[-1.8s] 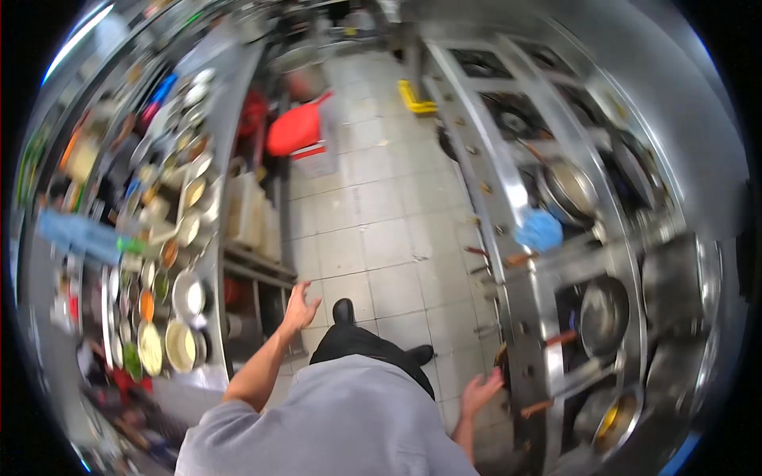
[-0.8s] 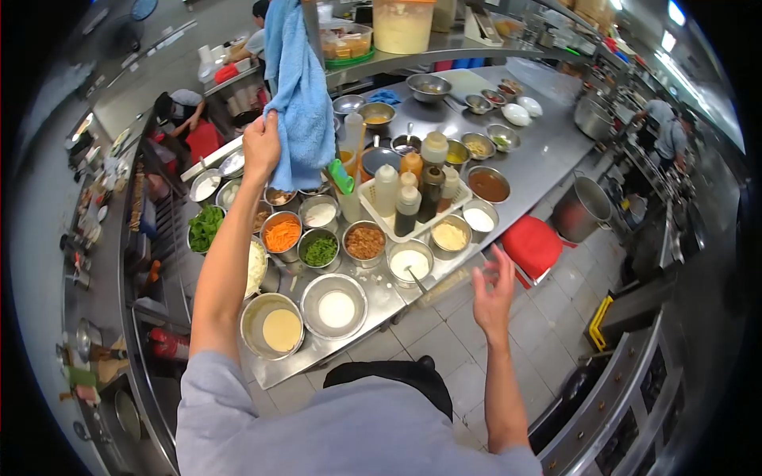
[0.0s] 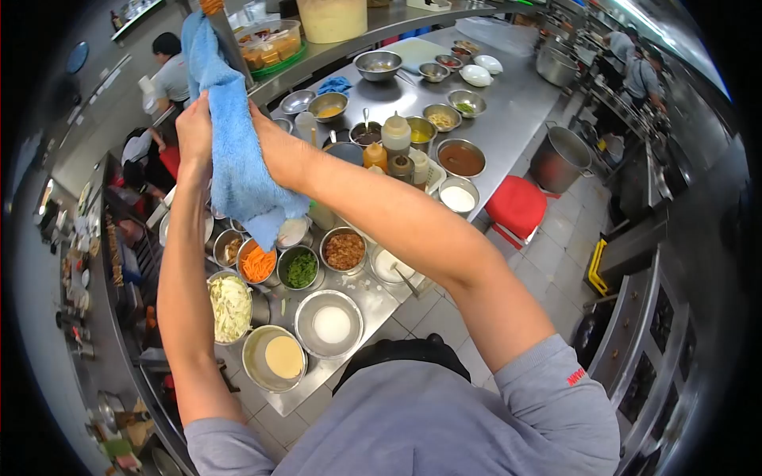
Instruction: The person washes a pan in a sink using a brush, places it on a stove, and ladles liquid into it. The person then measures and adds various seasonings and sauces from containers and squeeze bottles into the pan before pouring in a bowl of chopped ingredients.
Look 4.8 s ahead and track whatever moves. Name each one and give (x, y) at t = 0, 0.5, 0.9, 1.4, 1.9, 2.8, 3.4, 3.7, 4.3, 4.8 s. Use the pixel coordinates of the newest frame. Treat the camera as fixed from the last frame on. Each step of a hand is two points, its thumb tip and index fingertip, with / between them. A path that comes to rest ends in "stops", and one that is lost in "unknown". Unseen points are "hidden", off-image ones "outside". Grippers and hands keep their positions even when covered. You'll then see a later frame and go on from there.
blue towel: (238, 149) (226, 102) (240, 117) (245, 118) hidden hidden hidden hidden (307, 136) (307, 136)
long steel ladle with wooden handle: outside outside outside outside outside outside hidden outside (559, 388) (552, 320)
left hand: (206, 87)/(223, 97) (226, 105)/(233, 98) (237, 154)/(247, 120) (233, 149)/(220, 143) unknown
right hand: (219, 157)/(207, 132) (215, 112)/(224, 84) (242, 77)/(242, 79) (318, 209)/(311, 194) unknown

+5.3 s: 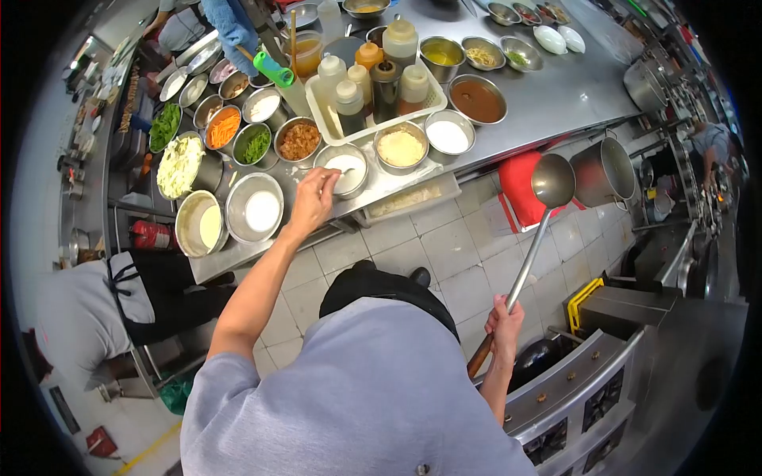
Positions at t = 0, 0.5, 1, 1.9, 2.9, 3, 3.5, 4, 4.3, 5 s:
long steel ladle with wooden handle: (526, 262) (537, 238) (479, 216) (515, 224) (505, 224) (502, 221) (507, 219) (537, 242) (538, 238) (532, 228)
small metal spoon: (341, 174) (318, 176) (320, 142) (390, 140) (369, 132) (372, 128) (441, 126) (436, 126) (414, 120) (417, 115)
left hand: (336, 173)/(338, 171) (299, 165)/(310, 170) (292, 134)/(306, 136) (386, 133)/(387, 134) (351, 117)/(361, 124) (352, 113)/(363, 120) (435, 124)/(436, 124) (433, 118)/(432, 119) (404, 107)/(412, 114) (398, 100)/(408, 106)
right hand: (498, 291)/(501, 302) (526, 272)/(520, 284) (486, 274)/(475, 257) (501, 282)/(496, 265) (497, 279)/(491, 262) (493, 278)/(487, 262) (486, 274)/(476, 257) (511, 286)/(506, 270) (513, 286)/(507, 270) (511, 281)/(502, 264)

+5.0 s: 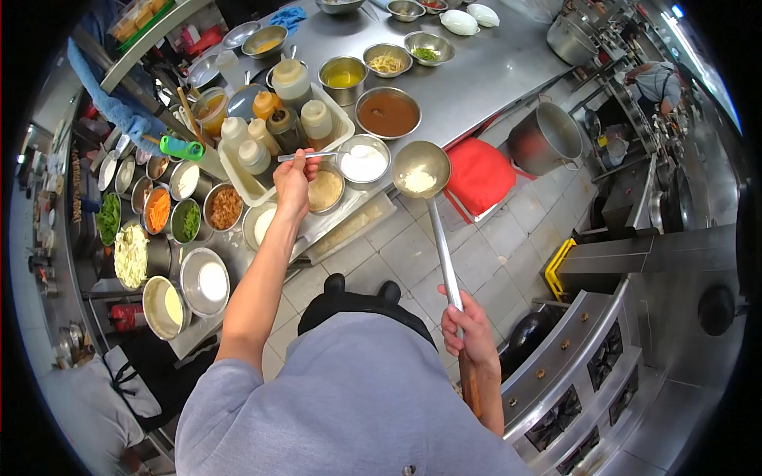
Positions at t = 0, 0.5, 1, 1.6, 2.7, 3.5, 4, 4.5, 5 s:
long steel ladle with wooden handle: (446, 262) (437, 253) (426, 243) (465, 251) (476, 262) (489, 297) (442, 401) outside outside
small metal spoon: (324, 154) (323, 147) (352, 140) (336, 156) (346, 163) (346, 163) hidden hidden hidden
clear squeeze bottle with white cap: (235, 137) (235, 137) (235, 137) (235, 137) (235, 137) (233, 136) (215, 132) (320, 310) (449, 446)
left hand: (300, 146)/(313, 147) (301, 139)/(313, 140) (339, 136)/(346, 134) (318, 146)/(325, 149) (346, 166)/(336, 155) (231, 140)/(222, 127) (234, 126)/(210, 120) unknown

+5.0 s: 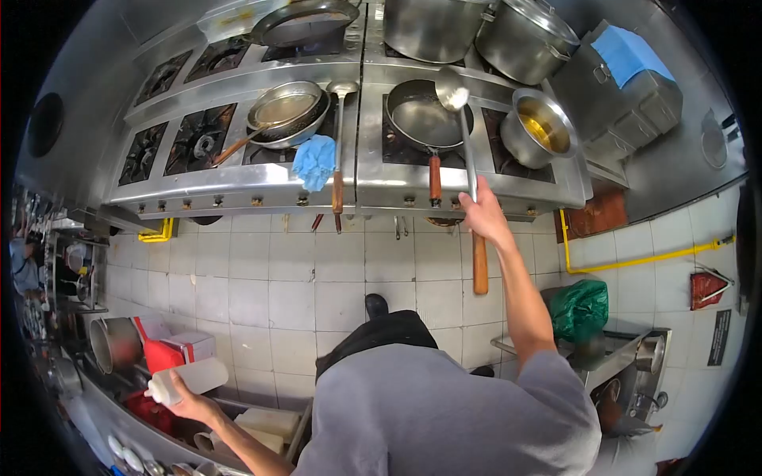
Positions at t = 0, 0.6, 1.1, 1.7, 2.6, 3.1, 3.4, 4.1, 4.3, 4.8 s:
long steel ladle with wooden handle: (470, 173) (463, 164) (466, 162) (483, 155) (490, 155) stops
clear squeeze bottle with white cap: (190, 380) (195, 333) (243, 301) (322, 179) (386, 137) (390, 140) (391, 140) (395, 141) (405, 128) (387, 158)
left hand: (170, 372)/(153, 375) (210, 319)/(185, 320) (249, 281)/(218, 284) (345, 170)/(316, 163) (411, 139)/(392, 122) (415, 144)/(396, 127) (416, 145)/(396, 127) (419, 145)/(396, 130) (425, 137)/(398, 120) (411, 154)/(379, 143)
right hand: (464, 192)/(465, 178) (464, 166)/(456, 165) (465, 172)/(462, 167) (491, 183)/(486, 171) (500, 181)/(488, 171) (499, 175)/(487, 167) (499, 175)/(487, 167) (502, 174)/(489, 168) (504, 171)/(489, 165) (501, 164)/(487, 159)

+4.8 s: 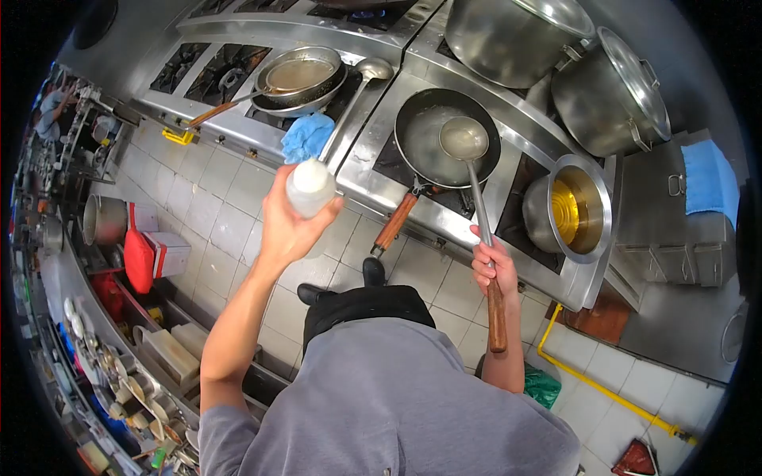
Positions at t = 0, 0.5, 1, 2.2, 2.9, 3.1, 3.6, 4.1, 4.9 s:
long steel ladle with wooden handle: (482, 221) (477, 220) (471, 215) (172, 182) (114, 215) (137, 238) (195, 299) (226, 321) (345, 333)
clear squeeze bottle with white cap: (311, 194) (227, 321) (193, 372) (133, 460) (148, 433) (142, 433) (142, 433) hidden hidden
orange sauce squeeze bottle: hidden hidden hidden (131, 420) (131, 420) (131, 420) (129, 420) (98, 431) (107, 249)
left hand: (339, 200)/(312, 171) (249, 312)/(229, 303) (208, 360)/(192, 355) (125, 450)/(132, 460) (147, 428)/(148, 438) (134, 427)/(134, 436) (129, 418)/(131, 421) (89, 434)/(86, 433) (74, 228)/(56, 204)
right hand: (485, 241)/(473, 225) (465, 237)/(467, 225) (448, 228)/(462, 217) (139, 134)/(151, 139) (116, 220)/(123, 226) (138, 243)/(144, 248) (195, 300)/(205, 309) (227, 343)/(234, 332) (327, 387)/(337, 372)

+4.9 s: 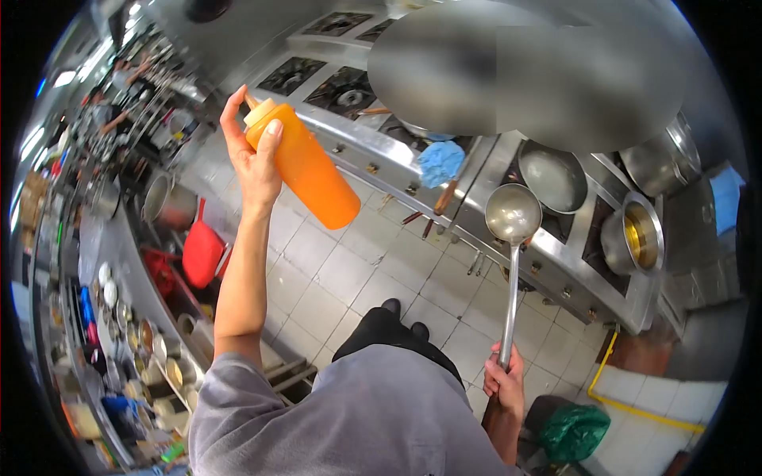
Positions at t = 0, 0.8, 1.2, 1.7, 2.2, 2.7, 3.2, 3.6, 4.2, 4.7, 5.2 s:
long steel ladle with wooden handle: (512, 303) (565, 283) (590, 264) (585, 258) (587, 255) (581, 259) (572, 250) (585, 245) (586, 235) (575, 234) (570, 243)
orange sauce squeeze bottle: (304, 164) (425, 153) (451, 139) (482, 146) (501, 106) (517, 168) (508, 182) (520, 181) (521, 181) (415, 277) (324, 327)
left hand: (275, 119)/(244, 89) (415, 80)/(423, 83) (443, 93)/(439, 87) (486, 110)/(471, 78) (504, 79)/(484, 44) (554, 148)/(543, 156) (549, 187)/(536, 186) (560, 175)/(541, 164) (535, 171)/(522, 151) (411, 258)/(385, 244) (317, 317)/(294, 306)
right hand: (487, 360)/(495, 346) (531, 320)/(538, 311) (570, 294)/(570, 287) (568, 288)/(569, 280) (570, 285)/(570, 278) (564, 284)/(567, 278) (561, 268)/(560, 267) (581, 260)/(576, 256) (581, 250)/(577, 247) (570, 245)/(571, 244) (562, 247)/(562, 248)

